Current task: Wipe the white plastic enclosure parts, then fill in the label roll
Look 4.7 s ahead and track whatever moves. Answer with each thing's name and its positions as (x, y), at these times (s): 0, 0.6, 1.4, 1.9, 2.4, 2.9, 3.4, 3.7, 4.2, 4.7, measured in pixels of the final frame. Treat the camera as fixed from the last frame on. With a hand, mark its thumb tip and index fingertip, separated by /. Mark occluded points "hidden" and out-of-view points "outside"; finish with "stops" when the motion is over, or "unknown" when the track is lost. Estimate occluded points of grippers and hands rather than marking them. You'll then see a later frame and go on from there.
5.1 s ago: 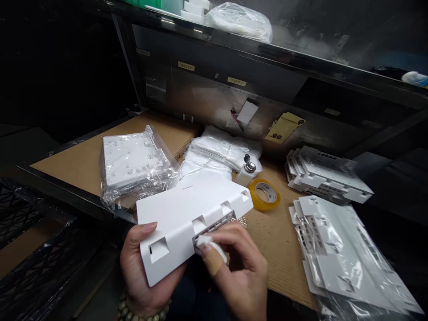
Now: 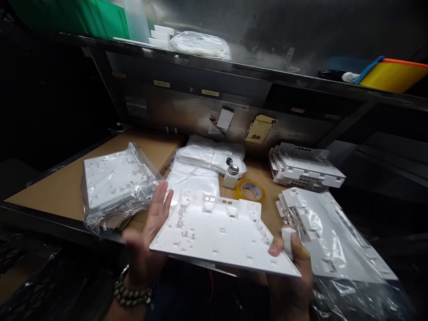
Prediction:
white plastic enclosure cover: (221, 232) (204, 220) (179, 218) (185, 233) (191, 248) (213, 248) (206, 237) (197, 232) (231, 230) (268, 239)
small white wiping cloth: (288, 239) (187, 262) (269, 230) (250, 228) (262, 203) (231, 204) (261, 184) (252, 190) hidden hidden
clear plastic bag: (194, 181) (194, 181) (194, 181) (194, 181) (194, 181) (194, 181) (194, 181) (194, 181) (194, 181) (193, 196)
left hand: (129, 222)/(169, 187) (182, 198)/(205, 191) (146, 196)/(171, 186) unknown
right hand: (292, 235)/(277, 247) (194, 271)/(189, 261) (273, 235)/(271, 229) (256, 234)/(251, 228) (266, 207)/(263, 202) (239, 211)/(237, 203) (259, 181)/(263, 178) (249, 185)/(252, 190) (267, 219)/(250, 215) (302, 245)/(287, 236)

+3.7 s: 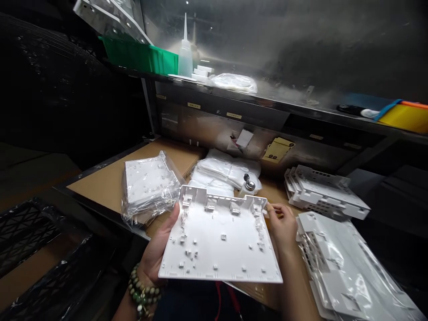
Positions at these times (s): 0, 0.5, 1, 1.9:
white plastic enclosure cover: (221, 236) (246, 243) (282, 260) (209, 273)
clear plastic bag: (211, 183) (211, 183) (218, 204) (249, 225)
left hand: (182, 202)/(214, 209) (201, 206)/(206, 210) (203, 218)/(201, 210) (237, 241)/(225, 225)
right hand: (267, 202)/(268, 207) (283, 238)/(266, 231) (320, 272)/(304, 261) (256, 263)/(240, 247)

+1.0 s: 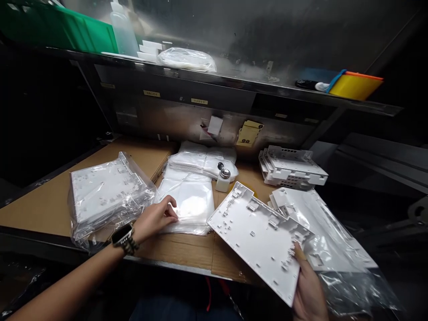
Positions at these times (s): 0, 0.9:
white plastic enclosure cover: (261, 239) (184, 277)
clear plastic bag: (186, 202) (208, 219)
left hand: (179, 218)/(177, 210) (214, 234)/(201, 221)
right hand: (292, 241)/(279, 235) (232, 253)/(217, 240)

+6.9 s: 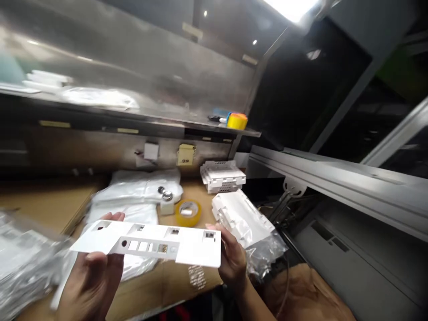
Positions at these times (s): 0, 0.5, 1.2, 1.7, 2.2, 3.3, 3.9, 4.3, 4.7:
white plastic enclosure cover: (150, 243) (121, 284) (147, 272) (165, 259) (160, 259) (147, 271) (145, 276) (148, 275) (136, 269)
right hand: (218, 246)/(219, 230) (197, 254)/(197, 237) (203, 253)/(202, 234) (207, 254)/(210, 241) unknown

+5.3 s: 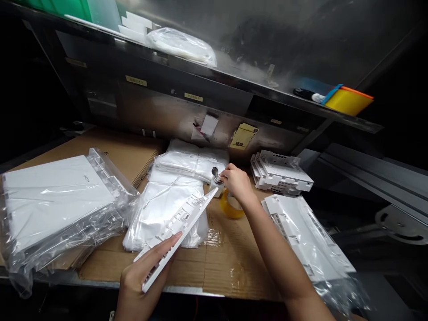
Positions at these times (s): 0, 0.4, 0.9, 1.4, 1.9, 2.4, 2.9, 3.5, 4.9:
white plastic enclosure cover: (177, 234) (178, 232) (177, 236) (178, 234) (179, 231) (175, 238) (193, 255) (201, 262) (186, 241)
small white wiping cloth: (221, 177) (214, 193) (186, 229) (176, 240) (174, 244) (264, 205) (260, 236) (267, 241) outside
left hand: (170, 257)/(179, 238) (172, 254)/(177, 235) (171, 256)/(178, 238) (169, 256)/(176, 238) (170, 257)/(174, 239) (163, 255)/(158, 243) (169, 278)/(171, 268) (133, 320)/(150, 286) (160, 220)/(177, 202)
right hand: (222, 176)/(219, 178) (212, 194)/(211, 194) (195, 225)/(188, 227) (186, 236)/(179, 241) (182, 240)/(176, 244) (265, 200)/(262, 197) (266, 231)/(253, 227) (271, 234)/(262, 227) outside

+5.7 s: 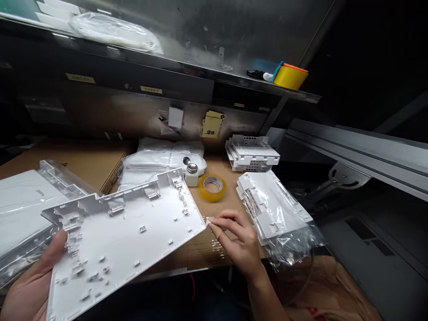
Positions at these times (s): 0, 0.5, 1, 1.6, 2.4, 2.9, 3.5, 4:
white plastic enclosure cover: hidden hidden (162, 250) (183, 242) (151, 243) (182, 246) (236, 221) (233, 226)
small white wiping cloth: (209, 221) (211, 194) (218, 191) (173, 192) hidden hidden hidden hidden
right hand: (213, 226)/(206, 222) (219, 197)/(215, 191) (221, 194)/(218, 189) (183, 198)/(173, 189) (212, 183)/(216, 185) (215, 213)/(207, 216) (263, 217)/(251, 213) (258, 222)/(250, 217)

